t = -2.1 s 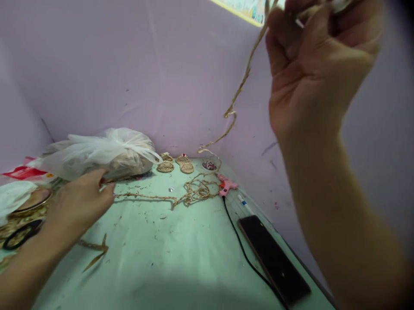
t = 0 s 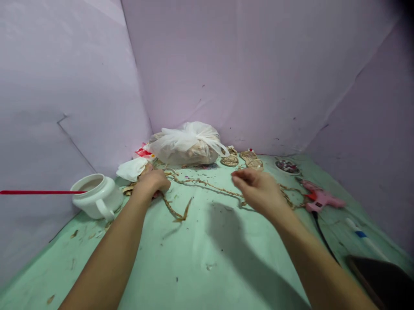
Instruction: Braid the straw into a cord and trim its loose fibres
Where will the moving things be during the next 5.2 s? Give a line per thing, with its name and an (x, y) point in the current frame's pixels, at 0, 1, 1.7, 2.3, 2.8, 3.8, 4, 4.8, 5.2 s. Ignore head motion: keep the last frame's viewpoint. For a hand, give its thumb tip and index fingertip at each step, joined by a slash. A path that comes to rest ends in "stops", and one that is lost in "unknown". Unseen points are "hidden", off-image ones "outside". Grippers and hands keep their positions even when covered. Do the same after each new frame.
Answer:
braided straw cord: (217, 190) (246, 197) (244, 195) (240, 191) (245, 193) (250, 194) stops
black-handled scissors: (153, 189) (153, 189) (153, 189) (153, 189) (159, 170) (211, 199) (213, 199) (212, 197) (205, 186)
left hand: (166, 187)/(165, 185) (202, 175)/(202, 175) (209, 182)/(211, 182) (152, 189)/(155, 174) (158, 171)/(163, 166) (205, 208)/(211, 195) (205, 208)/(210, 194) (199, 206)/(208, 195) (207, 196)/(204, 188)
right hand: (235, 179)/(233, 179) (228, 214)/(214, 220) (224, 228)/(222, 232) (228, 222)/(225, 222) (231, 220)/(227, 220) (222, 202)/(225, 196) (223, 202)/(225, 197) (223, 201)/(225, 194) (221, 204)/(219, 197)

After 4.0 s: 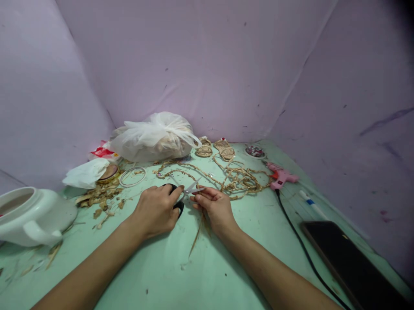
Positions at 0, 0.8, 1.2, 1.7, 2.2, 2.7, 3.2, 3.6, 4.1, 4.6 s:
black-handled scissors: (182, 195) (182, 193) (172, 183) (159, 182) (157, 185) (162, 186) (167, 183) (184, 194) stops
left hand: (176, 205)/(183, 189) (170, 204)/(181, 191) (178, 193)/(176, 184) (172, 185)/(164, 177) (171, 183)/(162, 176) (176, 187)/(168, 177) (180, 189)/(175, 180) (176, 208)/(182, 193) (175, 203)/(180, 185) (173, 203)/(182, 184)
right hand: (194, 196)/(197, 190) (195, 195)/(197, 188) (193, 199)/(191, 192) (184, 218)/(173, 217) (182, 222)/(177, 208) (179, 213)/(181, 204) (190, 202)/(192, 196) (201, 192)/(204, 186) (198, 194)/(199, 187) (198, 195)/(199, 187)

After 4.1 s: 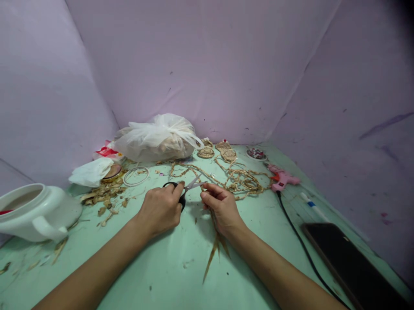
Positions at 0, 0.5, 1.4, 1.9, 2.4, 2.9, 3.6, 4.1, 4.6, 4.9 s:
black-handled scissors: (185, 189) (185, 190) (187, 192) (186, 191) (183, 186) (186, 195) (186, 196) (171, 181) (166, 180) (181, 186)
left hand: (177, 202)/(183, 184) (176, 202)/(184, 184) (179, 205)/(186, 185) (173, 203)/(184, 187) (175, 198)/(183, 190) (179, 207)/(185, 188) (174, 210)/(181, 204) (178, 188)/(175, 179) (177, 184)/(170, 176) (186, 199)/(183, 190)
right hand: (200, 193)/(202, 186) (201, 195)/(201, 187) (204, 192)/(202, 185) (203, 193)/(203, 184) (202, 195)/(199, 190) (204, 191)/(203, 192) (203, 193)/(199, 192) (201, 194)/(198, 191) (187, 213)/(188, 208) (203, 191)/(206, 190)

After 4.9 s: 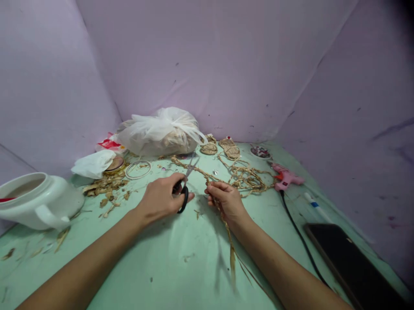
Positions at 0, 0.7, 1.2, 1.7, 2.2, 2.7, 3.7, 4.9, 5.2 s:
black-handled scissors: (184, 181) (192, 193) (191, 193) (192, 194) (190, 184) (190, 188) (191, 191) (171, 175) (168, 173)
left hand: (189, 194)/(186, 185) (186, 206)/(192, 189) (181, 206)/(192, 197) (184, 208)/(192, 197) (180, 198)/(187, 190) (183, 201)/(189, 182) (177, 202)/(187, 195) (184, 178)/(174, 168) (178, 178)/(172, 169)
right hand: (206, 187)/(209, 186) (202, 192)/(202, 190) (203, 191)/(204, 190) (203, 194)/(203, 195) (206, 190)/(205, 186) (205, 191)/(204, 189) (206, 191)/(203, 188) (194, 206)/(188, 213) (185, 220)/(190, 237)

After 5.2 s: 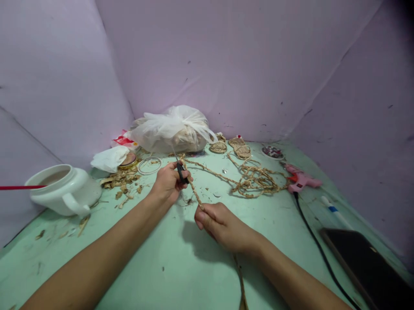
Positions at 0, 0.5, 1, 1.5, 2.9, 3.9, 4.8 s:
braided straw cord: (228, 180) (224, 181) (225, 180) (235, 181) stops
black-handled scissors: (179, 169) (177, 168) (186, 172) (202, 184) (193, 172) (203, 184) (203, 188)
left hand: (189, 174)/(182, 165) (189, 174)/(181, 164) (194, 175)/(188, 170) (190, 195)/(199, 180) (187, 185)/(194, 179) (194, 196)/(200, 179) (191, 201)/(199, 195)
right hand: (196, 214)/(200, 230) (196, 210)/(191, 213) (200, 202)/(194, 206) (217, 185)/(215, 179) (219, 185)/(217, 178) (222, 181)/(221, 180) (218, 186)/(215, 184)

